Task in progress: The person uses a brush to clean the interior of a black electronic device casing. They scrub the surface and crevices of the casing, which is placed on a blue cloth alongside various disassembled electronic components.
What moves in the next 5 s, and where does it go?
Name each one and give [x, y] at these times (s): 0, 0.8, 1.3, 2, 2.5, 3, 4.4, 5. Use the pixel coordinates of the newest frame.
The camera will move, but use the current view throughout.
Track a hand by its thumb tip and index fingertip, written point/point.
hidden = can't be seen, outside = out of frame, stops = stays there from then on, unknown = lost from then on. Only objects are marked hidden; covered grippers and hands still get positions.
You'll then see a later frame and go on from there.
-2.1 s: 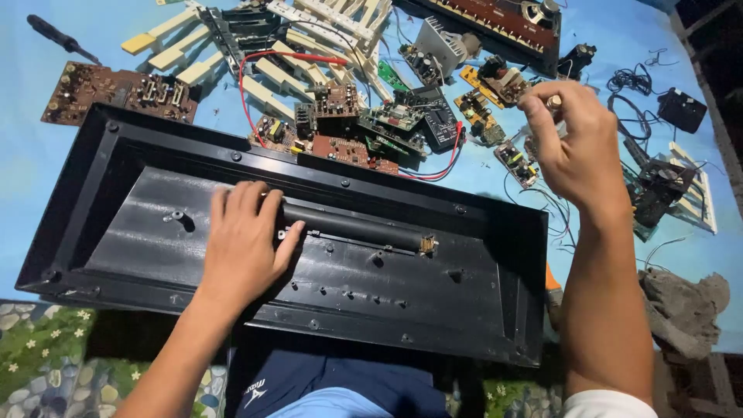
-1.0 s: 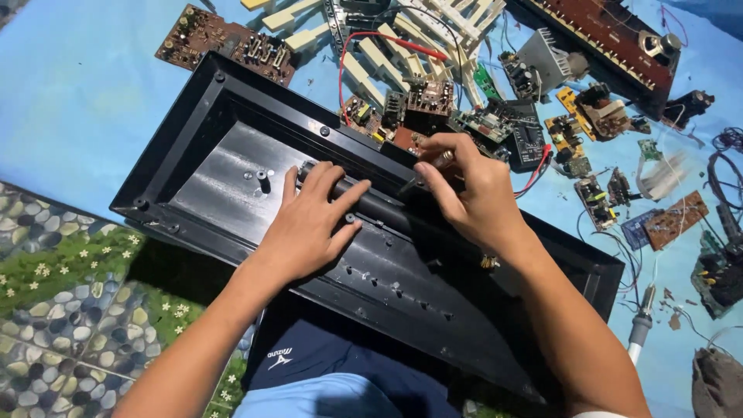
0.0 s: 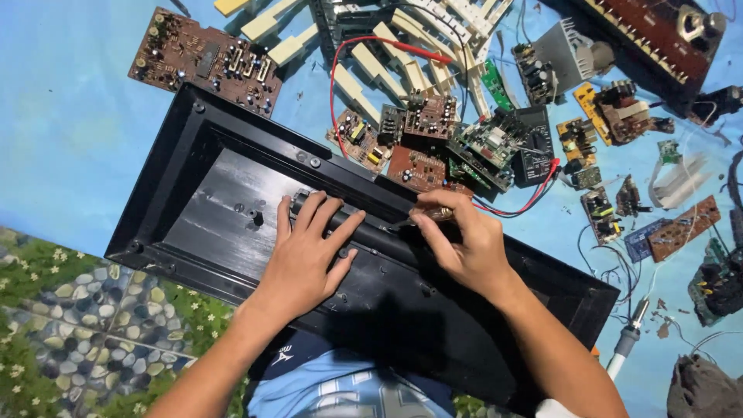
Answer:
small screwdriver with a brass-capped handle: [425, 216] [425, 222] [424, 223] [420, 223] [414, 231] [403, 231] [395, 227] [393, 226]
left hand: [353, 247]/[364, 214] [355, 251]/[353, 200] [355, 262]/[291, 197] [356, 264]/[296, 198] [355, 263]/[296, 199] stops
right hand: [415, 214]/[417, 194] [417, 220]/[419, 204] [414, 217]/[418, 200] [414, 219]/[418, 199] [409, 228]/[406, 212] [396, 226]/[411, 219] [404, 230]/[414, 212] [397, 237]/[404, 213]

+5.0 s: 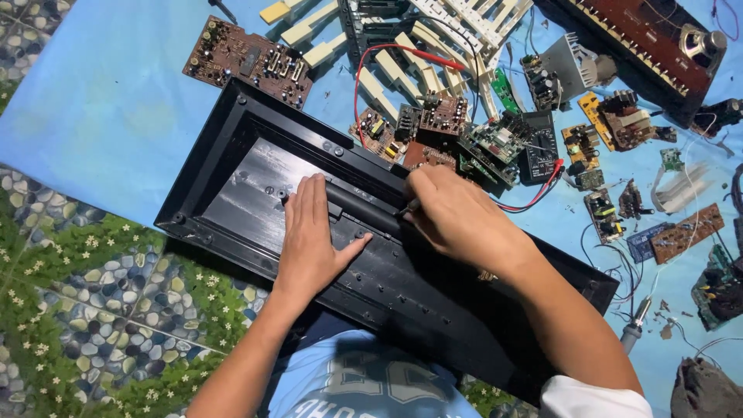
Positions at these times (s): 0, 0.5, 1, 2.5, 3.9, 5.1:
small screwdriver with a brass-capped handle: [410, 207] [407, 208] [406, 209] [410, 209] [403, 206] [594, 204]
right hand: [412, 217]/[421, 195] [415, 206]/[425, 191] [411, 212]/[419, 201] [414, 218]/[423, 198] [421, 210]/[402, 193] [596, 215]/[598, 197]

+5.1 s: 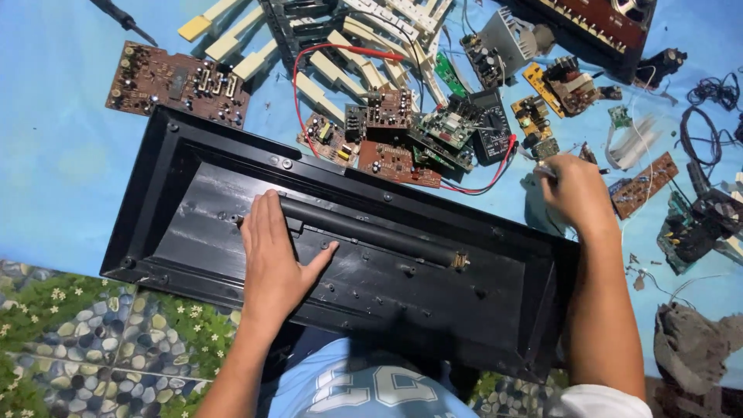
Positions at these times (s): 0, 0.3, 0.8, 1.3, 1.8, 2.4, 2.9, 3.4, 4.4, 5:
small screwdriver with a brass-capped handle: [546, 173] [544, 181] [544, 155] [354, 207] [345, 205] [352, 195] [366, 207] [363, 214] [366, 212] [349, 223]
left hand: [332, 245]/[272, 194] [334, 247]/[273, 195] [331, 245]/[270, 192] [317, 259]/[265, 196] [311, 251]/[264, 203] [294, 248]/[271, 223] [288, 245]/[274, 225] stops
right hand: [549, 183]/[548, 166] [546, 192]/[546, 180] [543, 161]/[536, 153] [338, 219]/[334, 191] [333, 210]/[326, 189] [339, 199]/[332, 175] [356, 210]/[350, 188] [356, 214]/[350, 195] [355, 212]/[363, 201] [339, 226]/[350, 222]

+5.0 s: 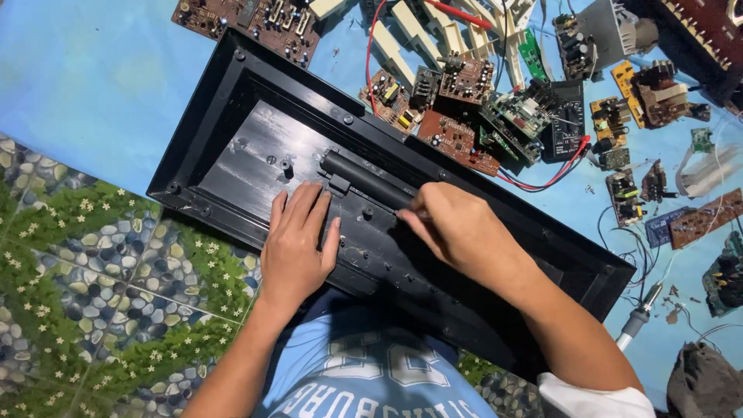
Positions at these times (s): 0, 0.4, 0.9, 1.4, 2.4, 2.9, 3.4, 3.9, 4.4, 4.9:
left hand: [338, 216]/[329, 193] [338, 214]/[329, 190] [333, 221]/[323, 193] [330, 216]/[321, 189] [325, 184]/[318, 160] [318, 164]/[315, 143] [305, 164]/[311, 149] [307, 158]/[313, 143] stops
right hand: [405, 212]/[417, 211] [407, 214]/[428, 207] [417, 210]/[427, 202] [412, 209]/[412, 198] [417, 163]/[433, 158] [419, 149]/[427, 135] [407, 144]/[415, 134] [405, 145]/[432, 117] [416, 117]/[445, 103] [415, 135]/[433, 118]

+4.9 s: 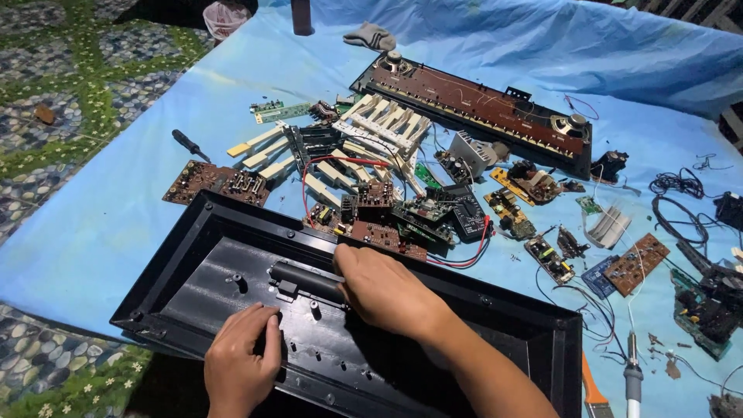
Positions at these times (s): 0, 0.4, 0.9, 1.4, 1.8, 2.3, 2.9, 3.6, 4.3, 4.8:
small screwdriver with a brass-capped handle: hidden hidden [351, 267] [349, 292] [399, 287] [475, 271] [560, 254] [551, 265] [483, 326] [419, 276]
left hand: [270, 323]/[277, 313] [270, 323]/[277, 314] [269, 323]/[276, 313] [282, 318]/[286, 314] [283, 325]/[288, 321] [286, 326]/[291, 319] [289, 327]/[296, 319] [291, 328]/[298, 320] [289, 332]/[296, 324] [292, 337]/[275, 311]
right hand: [341, 286]/[350, 272] [352, 285]/[353, 276] [339, 278]/[347, 265] [359, 300]/[347, 282] [351, 323]/[355, 318] [431, 277]/[408, 261] [537, 282]/[544, 277] [556, 274]/[542, 262] [494, 336]/[474, 321] [406, 281]/[402, 276]

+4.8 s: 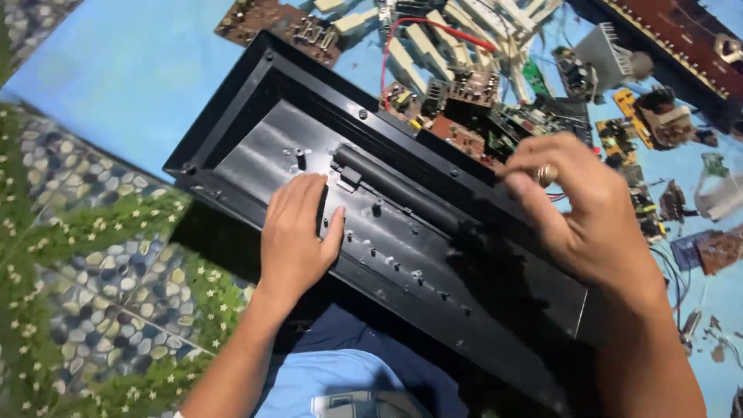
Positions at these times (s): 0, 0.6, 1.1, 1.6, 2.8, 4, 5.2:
small screwdriver with a brass-capped handle: [536, 176] [348, 135] [335, 130] [336, 129] [326, 126] [330, 134] [324, 149]
left hand: [340, 211]/[324, 178] [315, 206]/[312, 196] [296, 226]/[305, 242] [295, 233]/[304, 243] stops
right hand: [514, 180]/[508, 171] [330, 138]/[331, 130] [318, 131]/[320, 121] [318, 127]/[321, 119] [314, 125]/[334, 113] [326, 115]/[342, 104] [332, 136]/[329, 121]

